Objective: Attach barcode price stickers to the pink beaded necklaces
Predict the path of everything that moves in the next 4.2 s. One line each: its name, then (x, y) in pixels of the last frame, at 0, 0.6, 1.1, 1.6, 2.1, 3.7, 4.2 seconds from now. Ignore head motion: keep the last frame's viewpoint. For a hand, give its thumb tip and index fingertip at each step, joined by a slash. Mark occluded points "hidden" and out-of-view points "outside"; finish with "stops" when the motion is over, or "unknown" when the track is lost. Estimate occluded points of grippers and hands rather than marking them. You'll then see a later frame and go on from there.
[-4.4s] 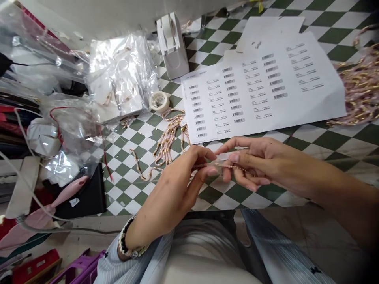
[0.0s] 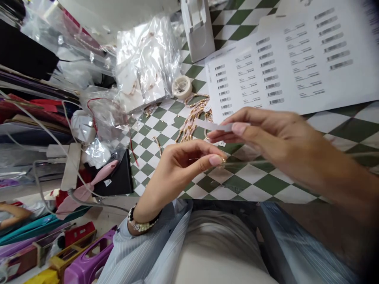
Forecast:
pink and gold beaded necklace: (161, 154) (185, 160) (180, 157) (182, 156) (183, 154) (168, 156) (159, 158)
white barcode price sticker: (217, 127) (220, 159) (211, 157) (209, 152) hidden (197, 145) (180, 150)
left hand: (226, 156)/(229, 160) (214, 181)/(213, 181) (208, 172)/(209, 170) (213, 173)/(209, 172) (208, 158)/(209, 170) (181, 174)/(181, 177) (177, 180)/(177, 181)
right hand: (232, 122)/(221, 130) (217, 155)/(221, 169) (210, 154)/(220, 167) (214, 148)/(219, 161) unknown

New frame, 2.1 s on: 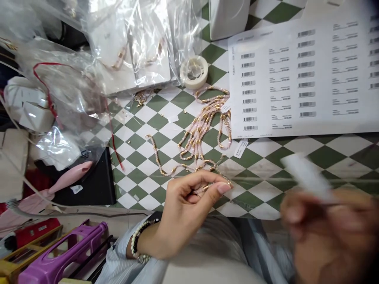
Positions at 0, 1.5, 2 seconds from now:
pink and gold beaded necklace: (192, 168) (174, 173) (162, 174)
white barcode price sticker: hidden (221, 165) (194, 167)
left hand: (230, 180)/(227, 192) (194, 200)/(196, 207) (189, 209)/(189, 210)

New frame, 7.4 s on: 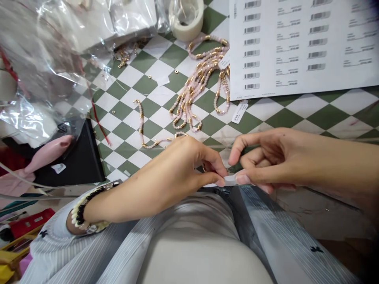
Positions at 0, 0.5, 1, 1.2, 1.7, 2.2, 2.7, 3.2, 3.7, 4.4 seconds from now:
pink and gold beaded necklace: (175, 138) (155, 144) (142, 143) (142, 144) (150, 143) (151, 142) (159, 139) (178, 134) stops
white barcode price sticker: (232, 180) (227, 181) (225, 164) (226, 166) (229, 168) (233, 167) (238, 164) (242, 156) (243, 154) (242, 158)
left hand: (222, 177)/(230, 184) (231, 179)/(229, 185) (235, 168)/(227, 167) (237, 170)/(227, 167) (245, 148)/(248, 169) (239, 156)/(241, 157) (247, 162)/(248, 155) (245, 153)/(253, 148) (242, 152)/(254, 145) (241, 155)/(253, 151)
right hand: (232, 179)/(227, 170) (260, 177)/(212, 149) (232, 180)/(222, 190) (228, 179)/(220, 189) (241, 184)/(223, 196) (243, 172)/(233, 183) (243, 171)/(244, 177) (241, 159)/(238, 164) (245, 154)/(239, 162) (243, 159)/(239, 165)

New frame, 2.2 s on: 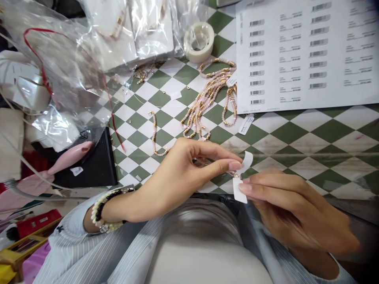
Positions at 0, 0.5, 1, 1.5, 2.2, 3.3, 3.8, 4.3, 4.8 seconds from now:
pink and gold beaded necklace: (166, 151) (172, 149) (190, 145) (192, 143) (193, 146) (195, 147) (197, 147) (195, 147) (193, 147)
white barcode price sticker: (241, 177) (246, 174) (250, 167) (251, 165) (250, 169) (251, 172) (252, 171) (249, 172) (245, 167)
left hand: (247, 166)/(248, 168) (255, 173)/(255, 167) (252, 164)/(260, 160) (250, 163)/(260, 157) (248, 166)/(260, 163) (250, 171)/(261, 168) (252, 167)/(264, 167) (249, 167)/(255, 168) (251, 161)/(251, 164)
right hand: (250, 182)/(242, 192) (250, 181)/(252, 187) (248, 169)/(246, 174) (252, 165)/(247, 172) (251, 170)/(247, 175) (251, 166)/(247, 179) (255, 164)/(246, 173) (254, 168)/(248, 183) (257, 168)/(251, 185)

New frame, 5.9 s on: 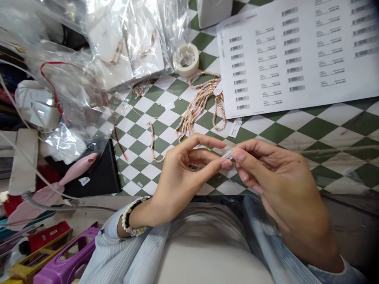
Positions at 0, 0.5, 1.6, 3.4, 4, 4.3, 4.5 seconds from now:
pink and gold beaded necklace: (192, 166) (198, 167) (168, 160) (255, 144) (297, 142) (295, 140) (302, 139)
white barcode price sticker: (229, 156) (233, 159) hidden (351, 145) stops
left hand: (240, 164)/(225, 150) (247, 167)/(230, 151) (231, 170)/(237, 172) unknown
right hand: (230, 148)/(228, 157) (235, 151)/(230, 152) (217, 168)/(217, 181) (272, 229)/(304, 179) (366, 176)/(374, 177) (356, 171)/outside (361, 169)/outside

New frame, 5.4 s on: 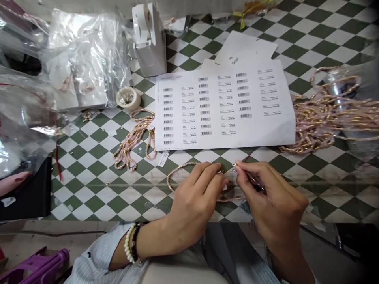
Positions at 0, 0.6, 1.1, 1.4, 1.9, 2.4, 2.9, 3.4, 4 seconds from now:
pink and gold beaded necklace: (181, 168) (171, 168) (170, 169) (170, 169) (172, 167) (170, 167) stops
white barcode price sticker: (224, 178) (219, 178) (218, 179) (215, 177) (212, 178) (211, 179) (210, 179) (209, 179) hidden
left hand: (220, 181)/(226, 179) (212, 169)/(217, 168) (213, 166)/(216, 170) (212, 166)/(217, 168) (224, 179)/(224, 181) (218, 174)/(219, 177) (217, 172)/(220, 170) (221, 177)/(220, 180) (220, 175)/(219, 178)
right hand: (238, 170)/(236, 168) (228, 173)/(223, 171) (228, 168)/(226, 172) (228, 168)/(227, 170) (229, 180)/(227, 178) (230, 179)/(225, 180) (228, 175)/(220, 180) (229, 181)/(221, 175) (223, 178)/(222, 177)

